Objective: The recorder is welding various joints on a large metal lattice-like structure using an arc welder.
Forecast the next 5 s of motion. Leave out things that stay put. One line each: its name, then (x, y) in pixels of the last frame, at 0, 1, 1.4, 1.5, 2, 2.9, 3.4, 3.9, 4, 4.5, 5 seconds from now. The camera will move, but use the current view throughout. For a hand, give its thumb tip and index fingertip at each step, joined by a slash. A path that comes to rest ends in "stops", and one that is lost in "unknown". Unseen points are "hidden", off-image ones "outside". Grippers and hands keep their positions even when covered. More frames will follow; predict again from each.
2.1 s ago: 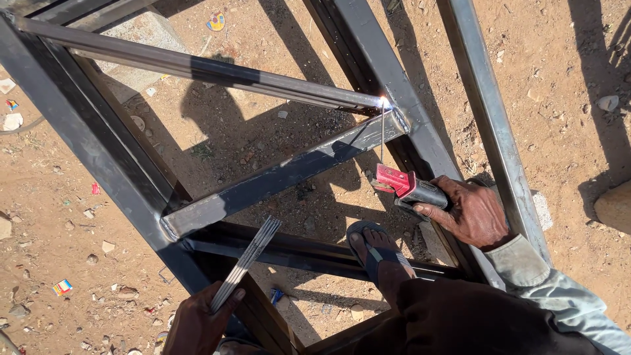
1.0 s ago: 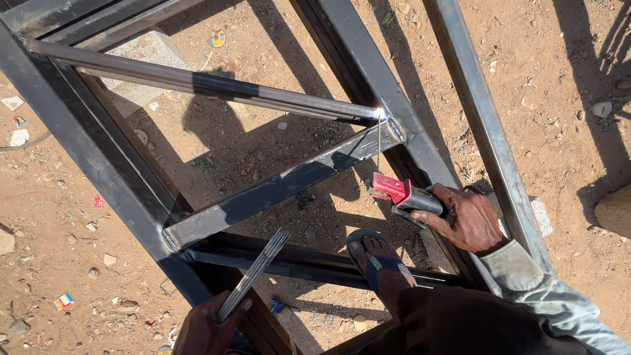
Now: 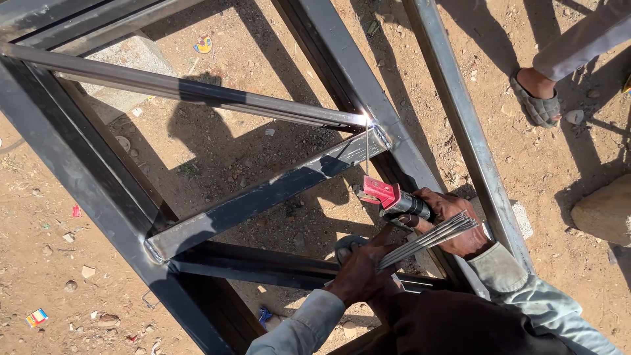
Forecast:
red and black electrode holder: (396, 200) (398, 198) (398, 195) (398, 195) (397, 193) (399, 194) (399, 194) (396, 193) (395, 192) (391, 198) (386, 191)
bundle of gray welding rods: (404, 251) (404, 246) (402, 244) (403, 244) (401, 242) (403, 240) (403, 240) (402, 240) (401, 240) (398, 244) (392, 239)
left hand: (395, 268)/(403, 252) (402, 262)/(403, 250) (402, 259)/(402, 247) (402, 258)/(402, 249) (402, 256)/(398, 251) (402, 256)/(400, 249) (402, 256)/(401, 248) (400, 255)/(395, 254) (401, 255)/(395, 256) (393, 258)/(392, 250) (390, 251)/(389, 221)

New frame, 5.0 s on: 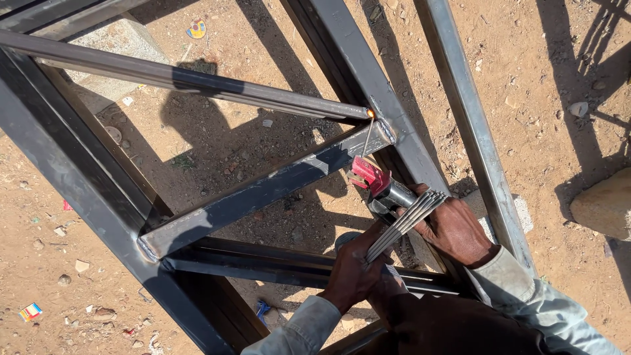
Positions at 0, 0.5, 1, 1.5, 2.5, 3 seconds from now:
red and black electrode holder: (385, 185) (385, 182) (380, 175) (368, 177) (372, 171) (447, 124)
bundle of gray welding rods: (391, 235) (390, 235) (384, 231) (370, 222) (376, 216) (127, 213)
left hand: (390, 247)/(389, 217) (390, 246)/(387, 218) (384, 244)/(385, 227) (370, 238)/(374, 213) (370, 239)/(380, 211) (145, 255)/(146, 255)
right hand: (402, 216)/(413, 193) (405, 215)/(415, 191) (398, 208)/(405, 184) (392, 207)/(405, 180) (394, 201)/(406, 183) (443, 154)/(430, 155)

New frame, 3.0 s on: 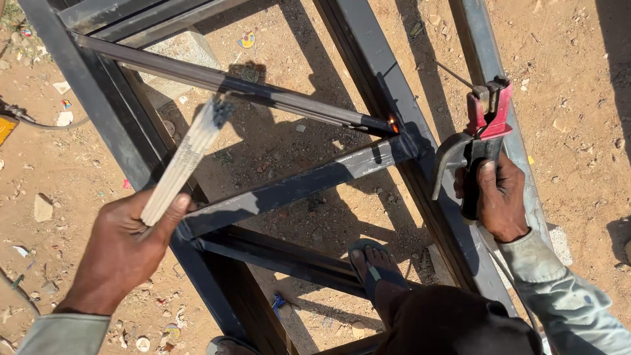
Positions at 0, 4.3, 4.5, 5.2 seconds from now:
red and black electrode holder: (487, 136) outside outside (324, 61)
bundle of gray welding rods: (180, 168) hidden (66, 349) (251, 211)
right hand: (479, 163)/(464, 165) outside (410, 17)/(411, 30) (330, 91)/(323, 109)

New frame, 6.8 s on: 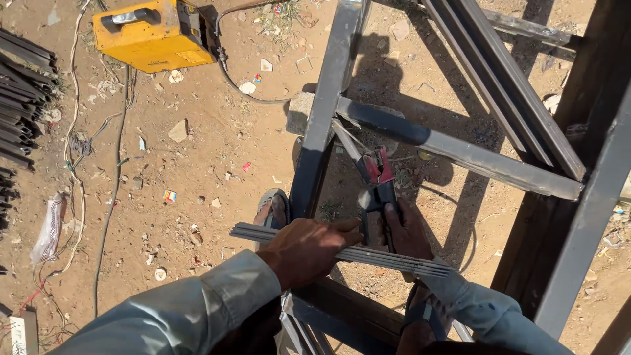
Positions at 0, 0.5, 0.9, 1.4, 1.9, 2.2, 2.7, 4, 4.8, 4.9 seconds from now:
red and black electrode holder: (382, 185) (380, 183) (379, 184) (377, 183) (381, 182) (379, 181) (389, 174) (380, 185) (370, 193) (385, 185)
bundle of gray welding rods: (343, 251) (349, 242) (349, 241) (347, 238) (348, 240) (348, 239) (349, 243) stops
left hand: (330, 254)/(355, 237) (339, 251)/(352, 225) (340, 251)/(352, 213) (338, 254)/(351, 213) (339, 252)/(353, 212) (339, 252)/(353, 214) (342, 256)/(358, 221) (341, 257)/(357, 222) (342, 260)/(358, 226) (342, 260)/(358, 231)
right hand: (385, 207)/(378, 213) (384, 207)/(380, 211) (383, 207)/(380, 213) (381, 206)/(378, 214) (383, 207)/(378, 213) (384, 205)/(377, 214) (394, 200)/(389, 208) (388, 205)/(381, 210) (384, 213)/(396, 193) (395, 208)/(406, 188)

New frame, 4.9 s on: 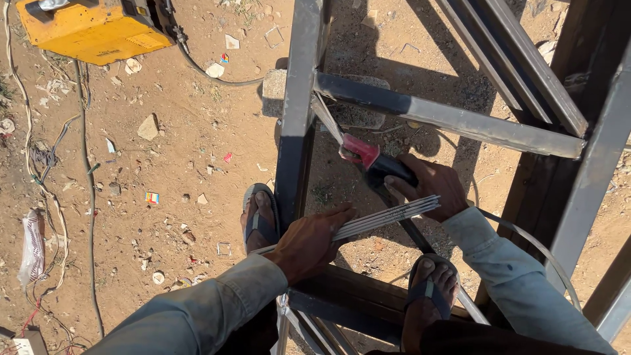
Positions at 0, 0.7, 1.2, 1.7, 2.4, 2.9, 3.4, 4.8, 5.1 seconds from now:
red and black electrode holder: (377, 162) (368, 166) (370, 165) (369, 167) stops
left hand: (339, 244)/(352, 213) (343, 232)/(354, 201) (343, 229)/(355, 197) (341, 230)/(354, 200) (338, 229)/(353, 198) (335, 232)/(352, 199) stops
right hand: (389, 185)/(399, 163) (377, 184)/(381, 170) (378, 185)/(381, 173) (377, 188)/(382, 177) (377, 187)/(380, 176) (375, 188)/(379, 175) (374, 189)/(377, 177) stops

